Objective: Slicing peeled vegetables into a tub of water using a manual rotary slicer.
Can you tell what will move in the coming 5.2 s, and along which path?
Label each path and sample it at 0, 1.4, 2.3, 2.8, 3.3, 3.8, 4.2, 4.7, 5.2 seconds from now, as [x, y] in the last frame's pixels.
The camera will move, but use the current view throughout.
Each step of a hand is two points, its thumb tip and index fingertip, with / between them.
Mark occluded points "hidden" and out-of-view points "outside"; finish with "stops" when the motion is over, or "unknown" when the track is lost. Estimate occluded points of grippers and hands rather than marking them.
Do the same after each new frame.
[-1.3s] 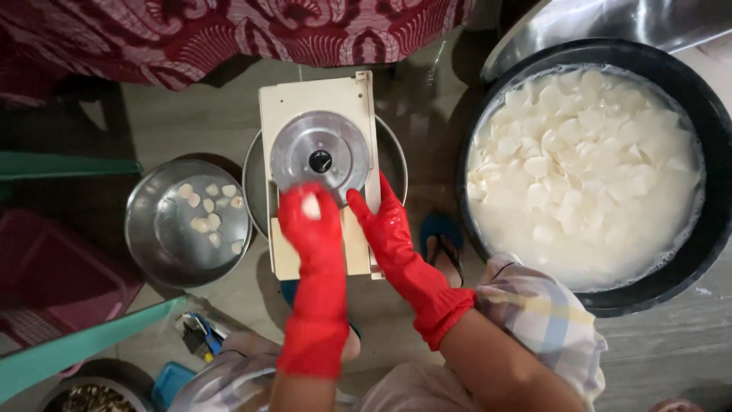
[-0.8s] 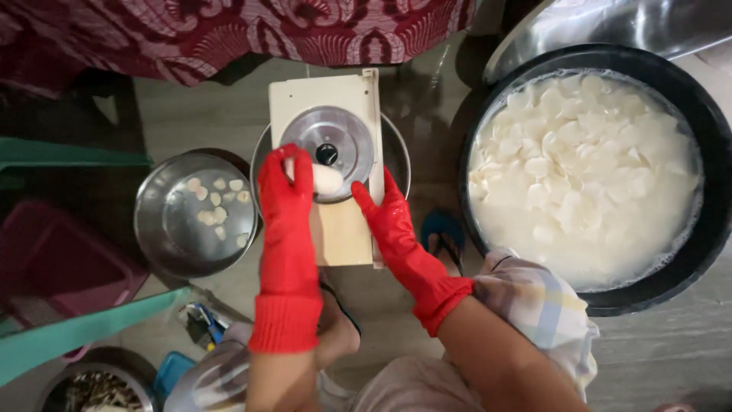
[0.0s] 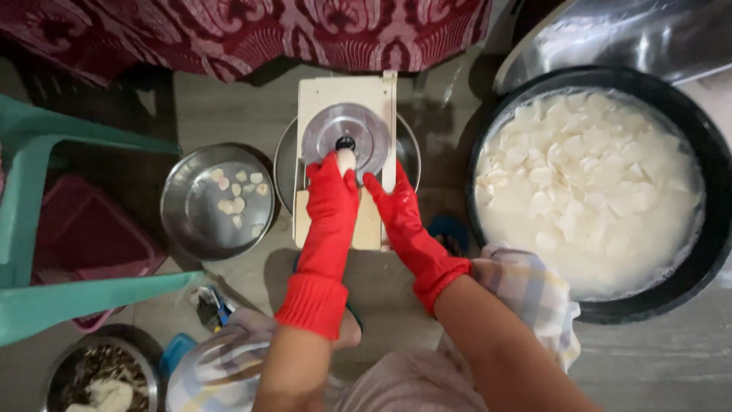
peeled white vegetable piece: [345, 162] [352, 169] [353, 171] [351, 190] [347, 204] [348, 204] [350, 203] [348, 203] [354, 192]
left hand: [350, 179]/[336, 161] [357, 181]/[340, 165] [358, 186]/[344, 174] [356, 197]/[343, 186] [353, 210]/[342, 200] [357, 208]/[348, 199] [359, 207]/[345, 203] [359, 198]/[345, 200] [364, 203]/[350, 198]

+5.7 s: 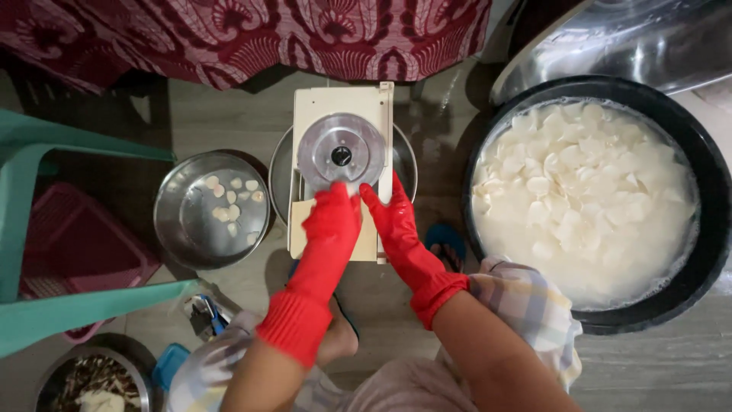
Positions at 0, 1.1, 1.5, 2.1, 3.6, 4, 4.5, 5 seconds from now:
peeled white vegetable piece: [351, 189] hidden hidden [352, 168] hidden hidden hidden hidden
left hand: [359, 196]/[345, 195] [351, 163]/[356, 141] [333, 189]/[336, 173] [341, 148]/[342, 137] [332, 169]/[336, 156] [333, 154]/[337, 143] [334, 162]/[340, 153] [338, 180]/[336, 167]

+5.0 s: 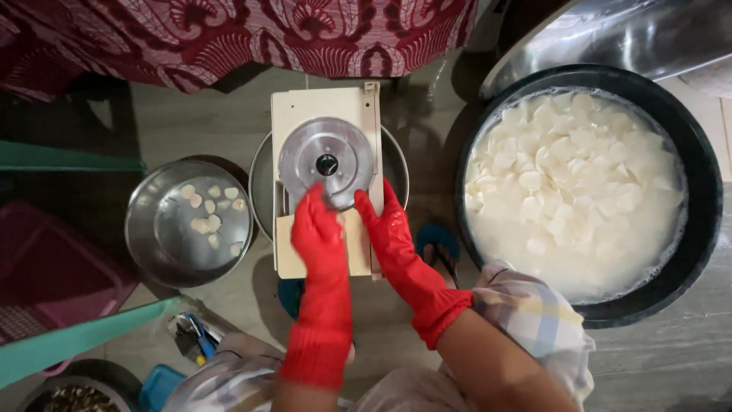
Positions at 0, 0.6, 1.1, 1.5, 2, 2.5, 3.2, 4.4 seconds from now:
peeled white vegetable piece: hidden hidden hidden [333, 190] [335, 231] [336, 226] [334, 198] [337, 191]
left hand: [324, 199]/[321, 184] [313, 186]/[316, 172] [315, 177]/[318, 162] [342, 193]/[326, 180] [334, 236]/[322, 208] [337, 232]/[328, 203] [332, 208]/[322, 180] [338, 199]/[327, 175]
right hand: [348, 186]/[376, 174] [349, 186]/[374, 174] [345, 187]/[371, 174] [342, 187]/[369, 174] [341, 189]/[369, 176] [338, 192]/[371, 177] [335, 193]/[368, 178] [334, 196]/[368, 178]

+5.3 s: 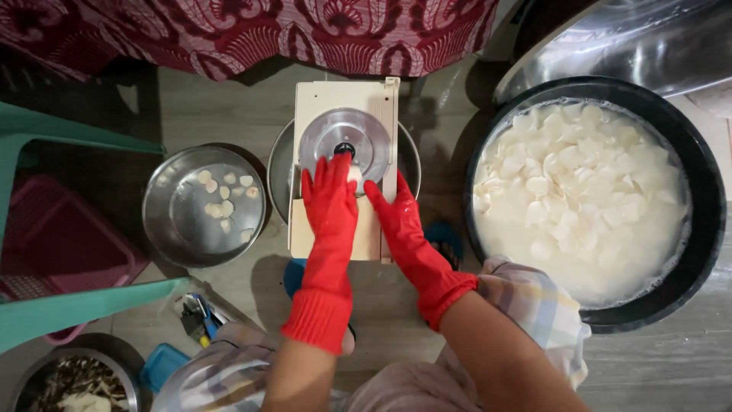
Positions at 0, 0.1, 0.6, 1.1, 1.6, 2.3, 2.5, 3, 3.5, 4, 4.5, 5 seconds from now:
peeled white vegetable piece: [355, 175] [353, 191] [354, 180] [356, 200] [356, 185] [352, 213] [354, 177] [353, 174] [355, 189] hidden hidden hidden
left hand: [354, 186]/[348, 160] [352, 200]/[347, 172] [352, 183]/[349, 156] [350, 206]/[350, 175] [353, 196]/[351, 164] [350, 219]/[349, 184] [351, 192]/[349, 159] [350, 188]/[347, 155] [350, 200]/[348, 168] [351, 212]/[351, 182] [352, 213]/[349, 180] [349, 198]/[348, 163]

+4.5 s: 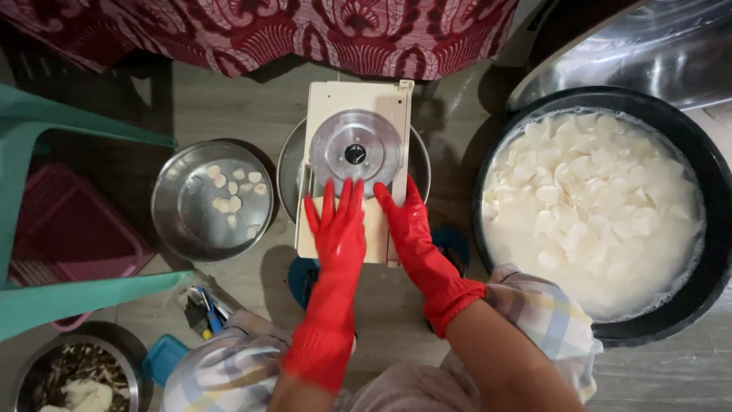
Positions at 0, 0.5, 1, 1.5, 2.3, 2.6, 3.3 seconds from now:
left hand: [361, 213]/[360, 180] [358, 198]/[359, 163] [360, 189]/[359, 158] [365, 192]/[362, 157] [358, 188]/[361, 157] [358, 225]/[363, 187] [364, 199]/[370, 171]

